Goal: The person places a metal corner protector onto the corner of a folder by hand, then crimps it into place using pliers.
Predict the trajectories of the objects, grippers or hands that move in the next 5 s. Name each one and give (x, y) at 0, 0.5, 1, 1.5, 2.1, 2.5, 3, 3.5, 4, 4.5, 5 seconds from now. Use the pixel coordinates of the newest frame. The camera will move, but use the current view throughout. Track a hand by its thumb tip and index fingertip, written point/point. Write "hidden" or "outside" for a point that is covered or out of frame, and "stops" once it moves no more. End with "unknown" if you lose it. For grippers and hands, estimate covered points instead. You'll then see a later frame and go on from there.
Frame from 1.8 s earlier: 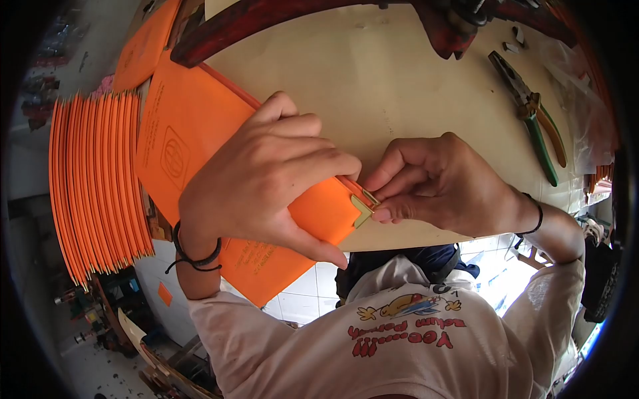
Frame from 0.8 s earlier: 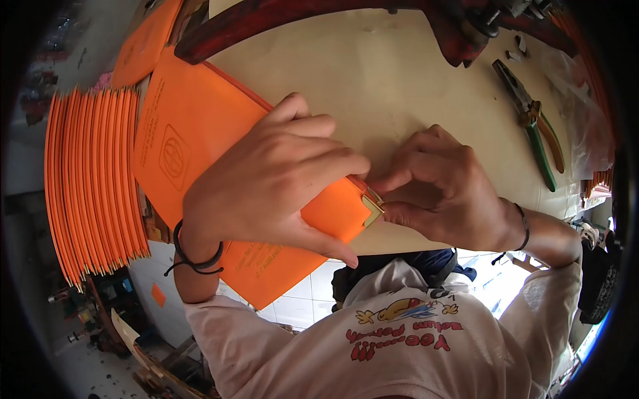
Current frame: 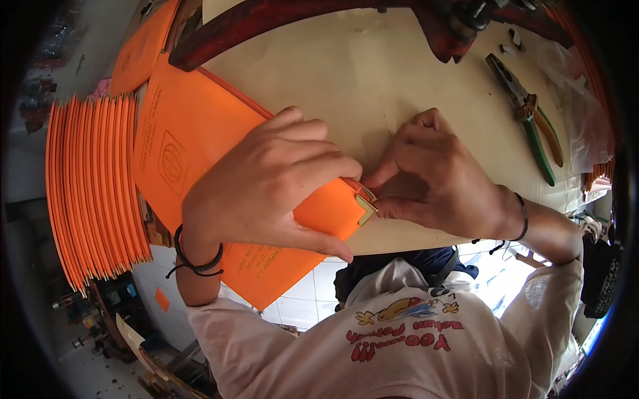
orange folder with gold print: (233, 184) (243, 175) (227, 207) (216, 222) (214, 210) (225, 214) (237, 219) (233, 218) (239, 222) (240, 204) (242, 224)
gold metal corner protector: (369, 198) (367, 201) (366, 192) (368, 191) (370, 181) (368, 185) (377, 205) (388, 201) (386, 201) (388, 208) (386, 198)
left hand: (341, 257)/(345, 181) (343, 252)/(344, 183) (346, 233)/(357, 181) (359, 213)/(340, 183) (360, 217)/(337, 180) (351, 224)/(342, 178) (361, 246)/(355, 200) (370, 244)/(365, 192) (377, 247)/(365, 191) (379, 240)/(369, 196) (372, 239)/(365, 192)
right hand: (380, 219)/(375, 189) (385, 220)/(387, 201) (389, 218)/(385, 190) (401, 218)/(390, 191) (391, 213)/(386, 191) (394, 210)/(387, 187) (402, 216)/(398, 192) (403, 213)/(404, 189) (407, 210)/(408, 189) (410, 210)/(417, 194) (407, 211)/(407, 193)

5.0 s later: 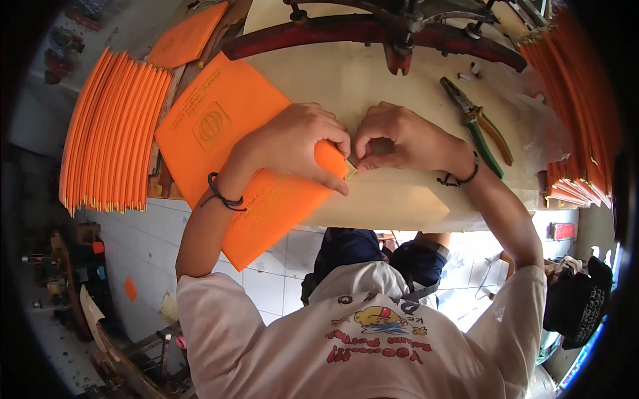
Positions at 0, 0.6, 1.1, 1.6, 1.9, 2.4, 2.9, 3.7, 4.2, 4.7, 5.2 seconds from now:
orange folder with gold print: (247, 158) (245, 154) (245, 161) (241, 176) (238, 175) (246, 177) (253, 182) (249, 175) stops
pliers with green and yellow handles: (473, 116) (473, 116) (473, 116) (479, 121) (481, 122) (478, 125) (472, 127) (422, 232) (406, 231) (452, 274) (481, 147)
gold metal corner protector: (351, 169) (353, 170) (354, 172) (347, 215) (347, 209) (347, 221) (357, 240) (361, 229) stops
left hand: (337, 193)/(335, 155) (330, 193)/(333, 154) (335, 204)/(332, 163) (332, 247)/(333, 208) (339, 233)/(336, 200) (278, 233)/(285, 188) (290, 248)/(294, 201) (416, 287)/(419, 257) (388, 266)/(396, 261) (437, 332)/(431, 258) (485, 200)/(452, 121)
right hand: (364, 172)/(365, 158) (363, 170)/(364, 157) (474, 146)/(486, 124) (484, 147)/(493, 138) (492, 152)/(497, 147) (482, 154)/(492, 147) (478, 155)/(490, 150) (467, 253)/(426, 252) (406, 265)/(399, 253) (437, 304)/(420, 267) (461, 161)/(453, 125)

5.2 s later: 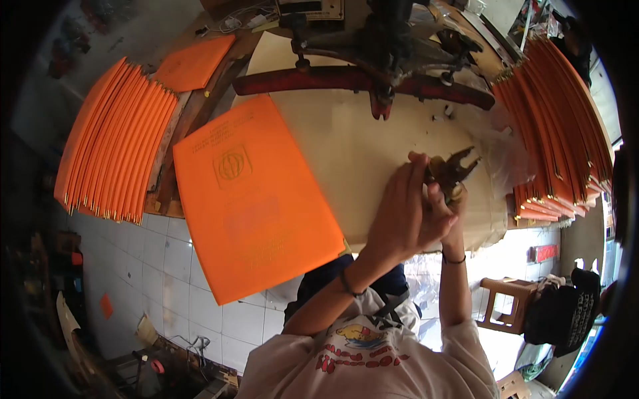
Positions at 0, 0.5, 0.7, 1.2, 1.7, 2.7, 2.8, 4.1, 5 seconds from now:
pliers with green and yellow handles: (446, 177) (461, 170) (457, 168) (487, 181) (462, 172) (462, 165) (463, 165) (462, 173) (471, 195)
left hand: (452, 220)/(422, 157) (457, 215)/(424, 156) (460, 225)/(424, 163) (463, 224)/(434, 150) (462, 224)/(417, 152) (464, 227)/(418, 167) (465, 225)/(416, 157) (454, 221)/(420, 168) (452, 238)/(420, 199)
right hand: (428, 188)/(423, 160) (433, 172)/(430, 153) (440, 175)/(431, 158) (477, 184)/(476, 152) (437, 185)/(434, 148) (455, 175)/(429, 165) (457, 171)/(433, 156) (424, 190)/(424, 154) (424, 207)/(428, 177)

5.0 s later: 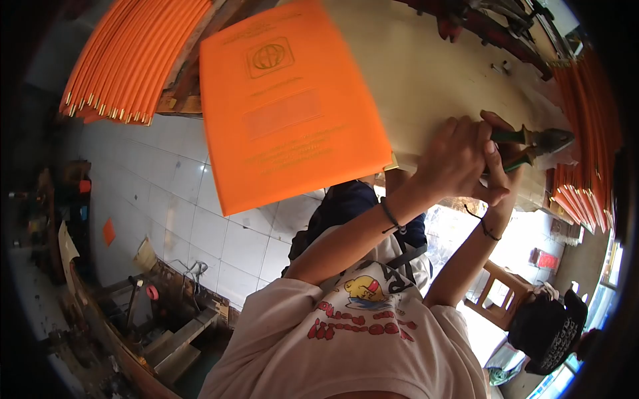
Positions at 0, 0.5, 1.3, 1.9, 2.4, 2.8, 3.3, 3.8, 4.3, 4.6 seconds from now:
pliers with green and yellow handles: (531, 146) (530, 146) (525, 145) (523, 150) (523, 152) (525, 149) (521, 144) (520, 139) stops
left hand: (502, 187)/(478, 134) (505, 197)/(470, 140) (498, 201)/(478, 136) (494, 212)/(472, 136) (496, 205)/(476, 133) (494, 203)/(475, 135) (389, 264)/(401, 239) (395, 172)/(387, 149) stops
right hand: (486, 140)/(490, 114) (492, 139)/(490, 117) (484, 144)/(485, 128) stops

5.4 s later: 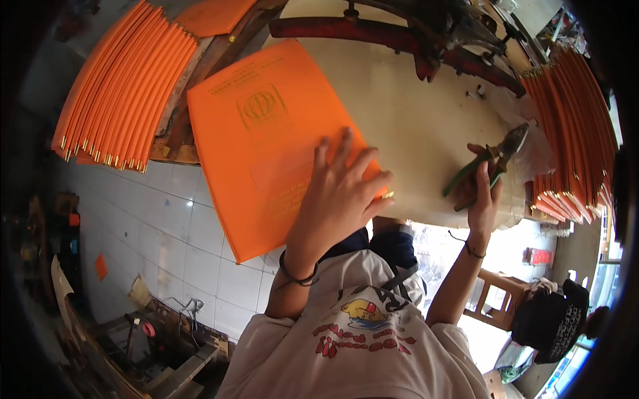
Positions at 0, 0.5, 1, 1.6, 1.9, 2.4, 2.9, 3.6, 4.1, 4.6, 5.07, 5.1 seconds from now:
orange folder with gold print: (278, 148) (283, 147) (286, 145) (290, 130) (297, 129) (299, 130) (289, 133) (289, 136) (288, 133) stops
pliers with green and yellow handles: (496, 160) (474, 194) (489, 210) (452, 220) (428, 228) (432, 224) (437, 219) (432, 216) stops
gold metal corner protector: (387, 195) (388, 192) (396, 170) (394, 165) (395, 163) (396, 168) (399, 170) (400, 169) (397, 167) stops
left hand: (386, 199)/(382, 179) (335, 250)/(352, 203) (380, 180)/(390, 153) (381, 180)/(389, 159) (380, 179)/(394, 162) (382, 185)/(397, 165) (383, 184)/(398, 162) (382, 184)/(399, 162) (380, 183)/(389, 165) (387, 180)/(396, 167) (383, 176)/(390, 169) (383, 176)/(390, 169)
right hand: (485, 160)/(470, 148) (465, 209)/(463, 220) (474, 219)/(469, 227) (436, 250)/(440, 231) (419, 264)/(420, 242) (432, 257)/(421, 235) (444, 257)/(428, 236) (437, 248)/(432, 235) (440, 251)/(428, 235) (437, 260)/(420, 215) (439, 258)/(420, 205) (440, 258)/(420, 205)

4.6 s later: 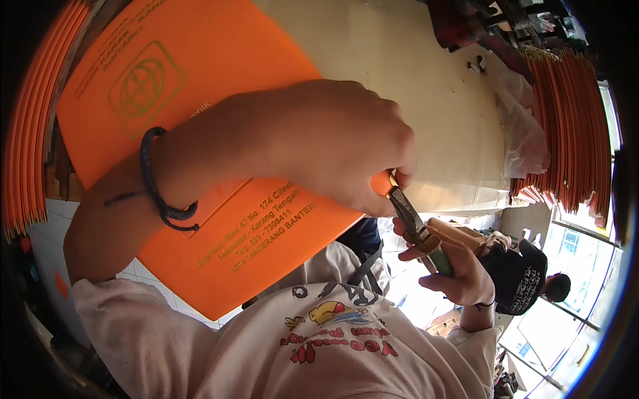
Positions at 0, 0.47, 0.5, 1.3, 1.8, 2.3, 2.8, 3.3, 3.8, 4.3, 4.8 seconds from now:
orange folder with gold print: (205, 150) (202, 149) (203, 148) (205, 145) (206, 144) (207, 146) (207, 146) (211, 143) stops
left hand: (380, 206)/(388, 176) (373, 200)/(382, 183) (373, 199)/(381, 183) (371, 194)/(369, 176) (368, 190)/(365, 171) (370, 191)/(364, 171) (378, 197)/(366, 174) (369, 195)/(364, 173) (369, 196)/(365, 170) (370, 194)/(363, 169) (362, 198)/(365, 170)
right hand: (427, 282)/(407, 229) (430, 280)/(409, 218) (430, 280)/(409, 218) (429, 279)/(408, 225) (424, 271)/(403, 228) (424, 267)/(405, 241) (423, 274)/(404, 243) (423, 286)/(401, 250) (415, 263)/(413, 231) (420, 278)/(414, 243) (422, 267)/(416, 244)

